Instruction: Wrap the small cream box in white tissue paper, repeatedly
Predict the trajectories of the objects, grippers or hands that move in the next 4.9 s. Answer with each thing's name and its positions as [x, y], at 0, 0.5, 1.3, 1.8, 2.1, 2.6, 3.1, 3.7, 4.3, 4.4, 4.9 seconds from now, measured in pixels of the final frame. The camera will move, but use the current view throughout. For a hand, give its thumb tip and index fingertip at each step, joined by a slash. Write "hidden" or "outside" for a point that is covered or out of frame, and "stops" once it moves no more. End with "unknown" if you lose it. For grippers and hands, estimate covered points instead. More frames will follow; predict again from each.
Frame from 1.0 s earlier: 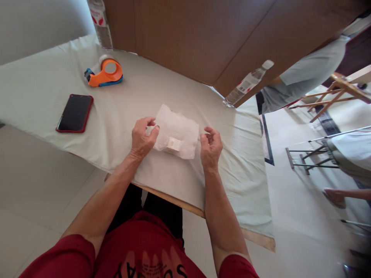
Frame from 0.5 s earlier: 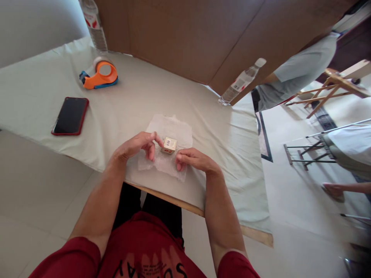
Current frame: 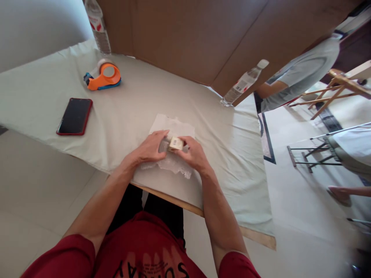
small cream box: [176, 144] [213, 142] [213, 142] [182, 139] [171, 144] [172, 143] [174, 144] [182, 150] stops
white tissue paper: [171, 145] [171, 145] [171, 145] [171, 145] [171, 145] [171, 145] [171, 145] [175, 135] [174, 141] stops
left hand: [164, 153]/[171, 131] [168, 156]/[172, 134] [167, 151]/[167, 135] [168, 157]/[169, 131] [161, 150]/[167, 129] [159, 151]/[168, 131] [158, 172]/[166, 155] [166, 142]/[166, 143] [170, 147]/[164, 149] stops
right hand: [174, 148]/[176, 139] [203, 140]/[210, 129] [203, 140]/[211, 130] [177, 146]/[180, 131] [173, 152]/[172, 137] [174, 151]/[171, 135] [175, 152]/[175, 132] [176, 150]/[178, 138] [177, 148]/[180, 149] [177, 148]/[181, 150] [183, 143]/[182, 142]

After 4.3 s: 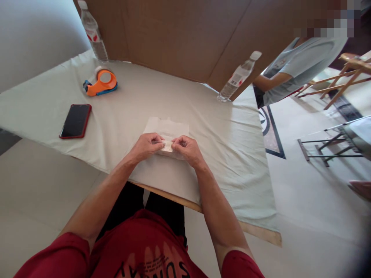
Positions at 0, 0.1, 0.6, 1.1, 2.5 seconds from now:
left hand: [164, 145]/[159, 147] [164, 146]/[159, 147] [163, 146]/[161, 146] [157, 144]/[156, 144] [159, 143]/[163, 140]
right hand: [172, 145]/[175, 146] [172, 145]/[176, 147] [177, 140]/[176, 139] [164, 151]/[161, 150] [164, 151]/[163, 135]

